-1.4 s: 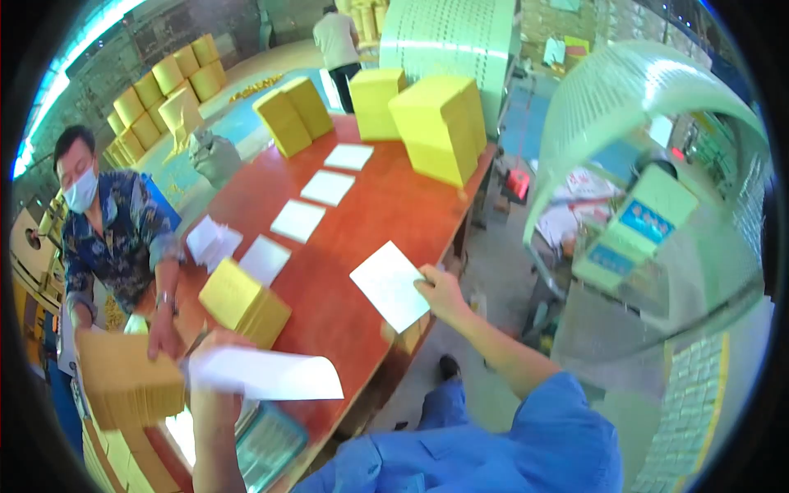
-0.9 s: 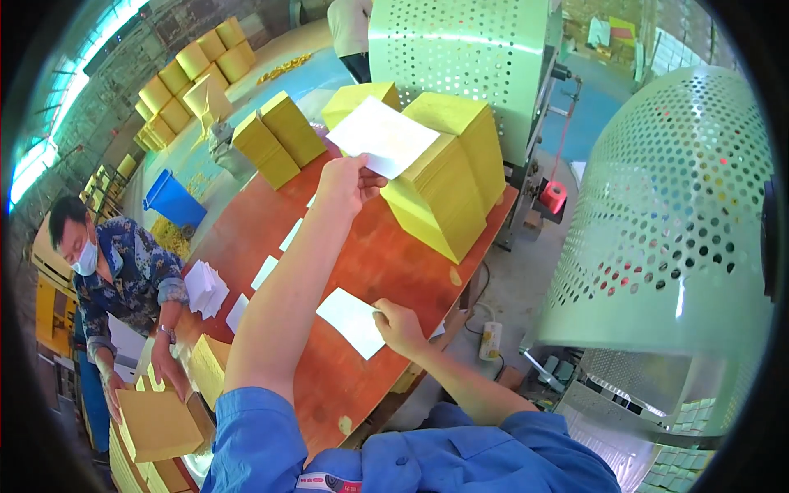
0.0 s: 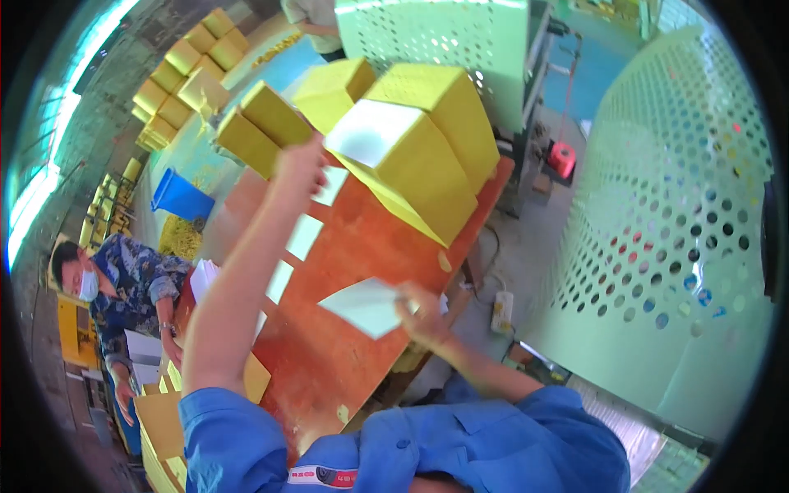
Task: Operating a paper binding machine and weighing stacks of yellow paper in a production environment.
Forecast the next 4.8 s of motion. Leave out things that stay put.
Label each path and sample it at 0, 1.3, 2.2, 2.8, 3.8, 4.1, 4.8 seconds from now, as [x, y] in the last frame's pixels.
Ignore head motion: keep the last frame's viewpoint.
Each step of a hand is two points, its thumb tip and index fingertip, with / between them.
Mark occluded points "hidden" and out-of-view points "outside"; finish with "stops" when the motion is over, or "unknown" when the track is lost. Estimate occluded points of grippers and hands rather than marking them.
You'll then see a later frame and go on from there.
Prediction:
yellow paper stack: [409, 176] [399, 292] [607, 426] [607, 428] [612, 430] [608, 428] [642, 416]
white paper sheet: [372, 132] [377, 279] [557, 411] hidden hidden hidden hidden
white paper sheet: [366, 307] [440, 339] [642, 436] [638, 421] [641, 430] [648, 430] [661, 430]
left hand: [319, 132]/[323, 163] [381, 257]/[393, 224] [568, 393]/[571, 378] [568, 415]/[568, 397] [573, 409]/[574, 395] [572, 402]/[572, 398] [608, 416]/[608, 405]
right hand: [398, 300]/[397, 297] [443, 340]/[437, 329] [645, 440]/[636, 434] [633, 437]/[640, 421] [643, 437]/[635, 430] [641, 434]/[633, 429] [655, 434]/[660, 426]

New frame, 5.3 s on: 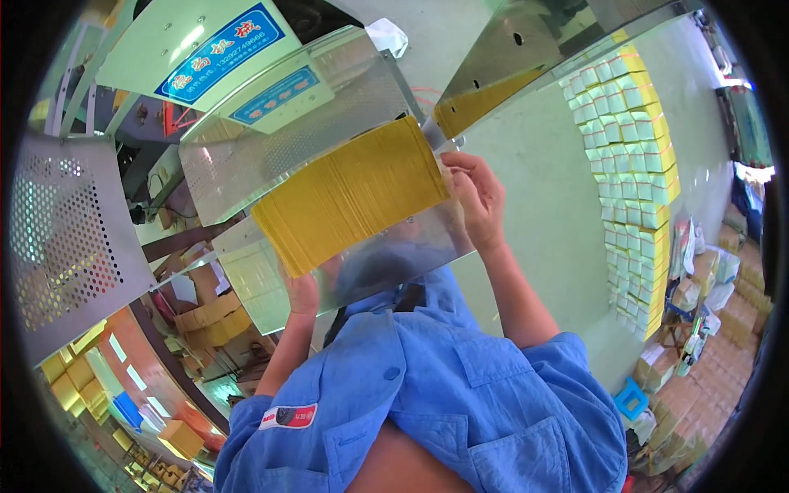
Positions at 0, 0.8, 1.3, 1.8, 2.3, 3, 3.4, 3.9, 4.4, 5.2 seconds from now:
yellow paper stack: [350, 196] [350, 195] [342, 199] [339, 194] [346, 192] [355, 186] [368, 175] [364, 182] [363, 177] [346, 232]
white paper sheet: [440, 163] [438, 164] [419, 161] [421, 159] [430, 160] hidden hidden hidden hidden hidden
left hand: [296, 251]/[300, 236] [296, 256]/[296, 244] [292, 261]/[290, 247] [291, 257]/[290, 245] [293, 253]/[295, 241] [318, 230]/[302, 207] [320, 227]/[311, 204] [321, 229]/[313, 205] [303, 225]/[303, 203] [267, 263]/[285, 252]
right hand: [456, 175]/[450, 163] [457, 183]/[450, 175] [430, 178]/[420, 165] [432, 174]/[424, 164] [436, 164]/[433, 165] [335, 217]/[306, 167] [298, 245]/[258, 196] [362, 194]/[346, 135] [434, 192]/[438, 165] [418, 185]/[406, 189]

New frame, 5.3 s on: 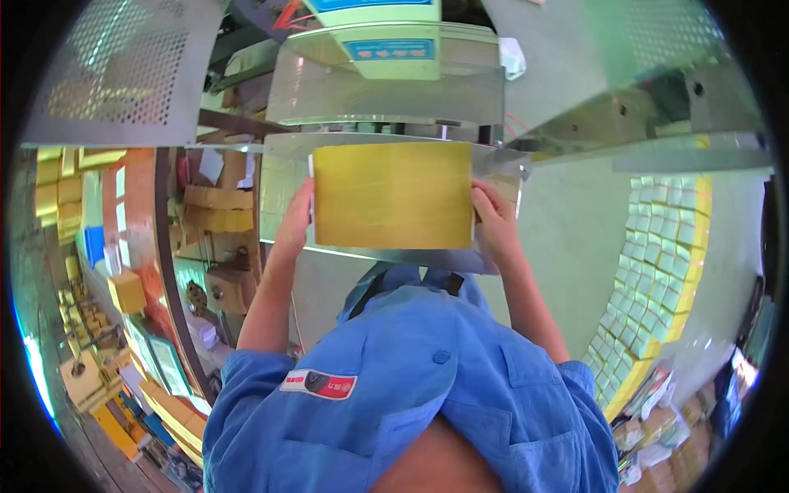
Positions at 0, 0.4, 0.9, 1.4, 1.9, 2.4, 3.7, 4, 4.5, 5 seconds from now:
yellow paper stack: [392, 195] [392, 195] [391, 194] [380, 179] [400, 121] [411, 119] [369, 205] [369, 216] [378, 215] [383, 211]
white paper sheet: [311, 197] [317, 176] hidden hidden hidden [359, 102] [328, 167] [324, 179] hidden hidden
white paper sheet: hidden hidden hidden hidden hidden hidden [453, 195] [453, 206] stops
left hand: [309, 180]/[330, 179] [314, 182]/[334, 183] [321, 174]/[345, 173] [334, 173]/[359, 163] [356, 123]/[378, 117] [359, 112]/[378, 106] [325, 179]/[340, 184] [320, 191]/[334, 192] [310, 194]/[320, 181] [317, 194]/[325, 185]
right hand: [474, 193]/[464, 187] [480, 201]/[471, 186] [479, 201]/[473, 180] [479, 194]/[474, 167] [490, 137]/[484, 120] [494, 131]/[483, 119] [447, 213]/[449, 190] [447, 221]/[444, 213] [461, 222]/[458, 218] [458, 215]/[460, 208]

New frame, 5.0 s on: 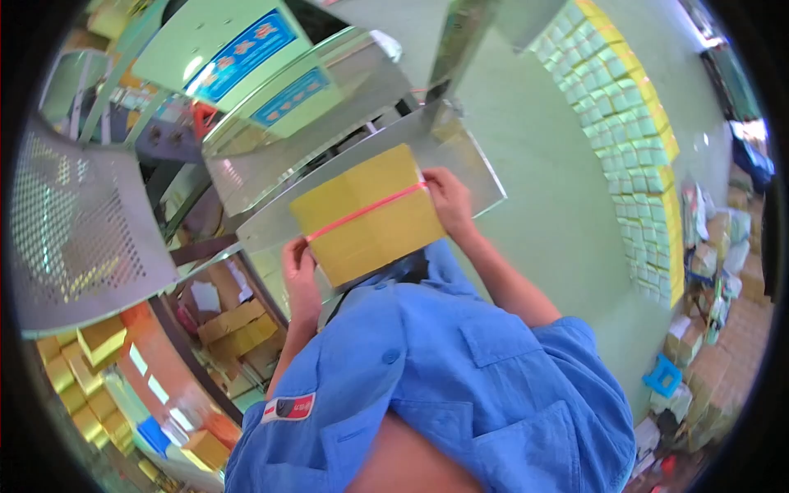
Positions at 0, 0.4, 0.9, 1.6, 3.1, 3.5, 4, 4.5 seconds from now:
yellow paper stack: [367, 214] [367, 216] [475, 249] [670, 220] [664, 176] [675, 198] hidden hidden
white paper sheet: [423, 180] [407, 187] [492, 227] [649, 233] hidden hidden hidden hidden
left hand: [306, 251]/[307, 240] [279, 243]/[289, 236] [393, 180]/[401, 182] [633, 160]/[630, 168] [646, 174]/[644, 181] [576, 249]/[561, 256] [536, 369]/[531, 362] [511, 413]/[508, 405]
right hand: [427, 182]/[424, 176] [413, 175]/[407, 173] [499, 221]/[489, 220] [659, 224]/[653, 217] [663, 164]/[659, 165] [674, 171]/[669, 170] [575, 196]/[569, 192] [428, 260]/[430, 262]

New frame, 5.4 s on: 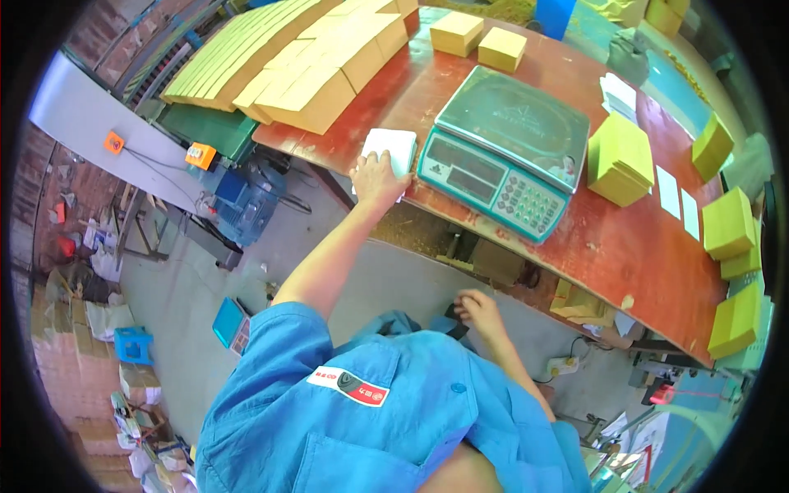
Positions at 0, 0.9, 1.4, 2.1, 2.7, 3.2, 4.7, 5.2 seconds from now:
white paper sheet: [387, 158] [387, 164] [383, 157] [383, 156] [383, 158] [380, 156] [339, 147] [541, 151]
white paper sheet: hidden hidden [394, 167] [394, 167] [394, 171] [394, 166] [387, 146] [620, 279]
left hand: [407, 175]/[385, 158] [382, 162]/[381, 172] [389, 155]/[389, 160] [395, 162]/[393, 153] [390, 165]/[390, 164] [386, 156]/[384, 163] [339, 139]/[342, 113] [573, 109]/[574, 111]
right hand: [465, 298]/[458, 296] [398, 171]/[406, 158] [396, 177]/[404, 161] [398, 178]/[401, 165] [398, 178]/[404, 170] [399, 179]/[408, 168] [400, 166]/[403, 167] [631, 297]/[635, 292]

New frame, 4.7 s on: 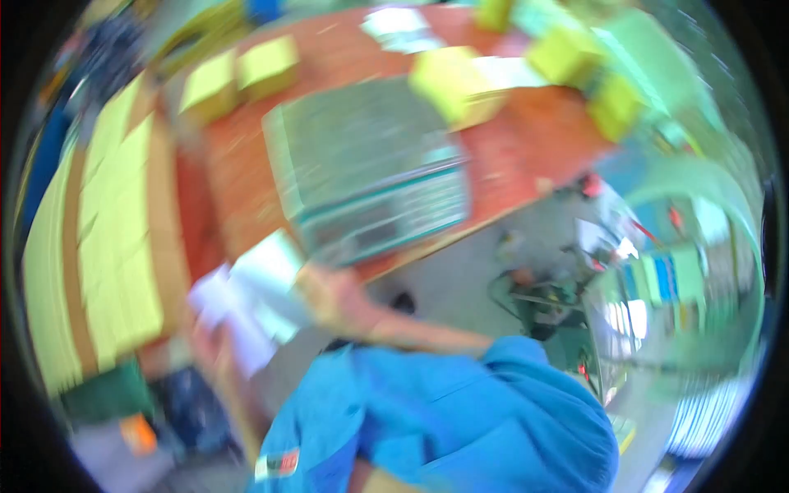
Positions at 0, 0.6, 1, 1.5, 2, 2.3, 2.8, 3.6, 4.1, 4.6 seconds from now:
yellow paper stack: [616, 106] [616, 106] [616, 106] [616, 106] [616, 106] [616, 106] [613, 106] [593, 137] [600, 144] [595, 303]
white paper sheet: [231, 320] [470, 151] [624, 74] [611, 82] [615, 85] [615, 85] [612, 83] [625, 122] [606, 109] [595, 264]
white paper sheet: [274, 281] [519, 173] [560, 131] [565, 132] [571, 129] [571, 130] [604, 139] [600, 203] [602, 201] [617, 353]
left hand: [229, 320]/[200, 292] [450, 104]/[454, 106] [612, 62]/[611, 62] [604, 73]/[601, 71] [610, 77]/[603, 66] [610, 78]/[601, 60] [618, 68]/[614, 61] [627, 126]/[632, 115] [612, 114]/[606, 104] [597, 272]/[593, 261]
right hand: [305, 285]/[308, 283] [538, 176]/[536, 169] [569, 134]/[569, 137] [572, 136]/[572, 138] [580, 140]/[579, 139] [579, 141]/[579, 139] [611, 144]/[610, 142] [605, 195]/[597, 194] [606, 200]/[603, 197] [619, 351]/[618, 348]

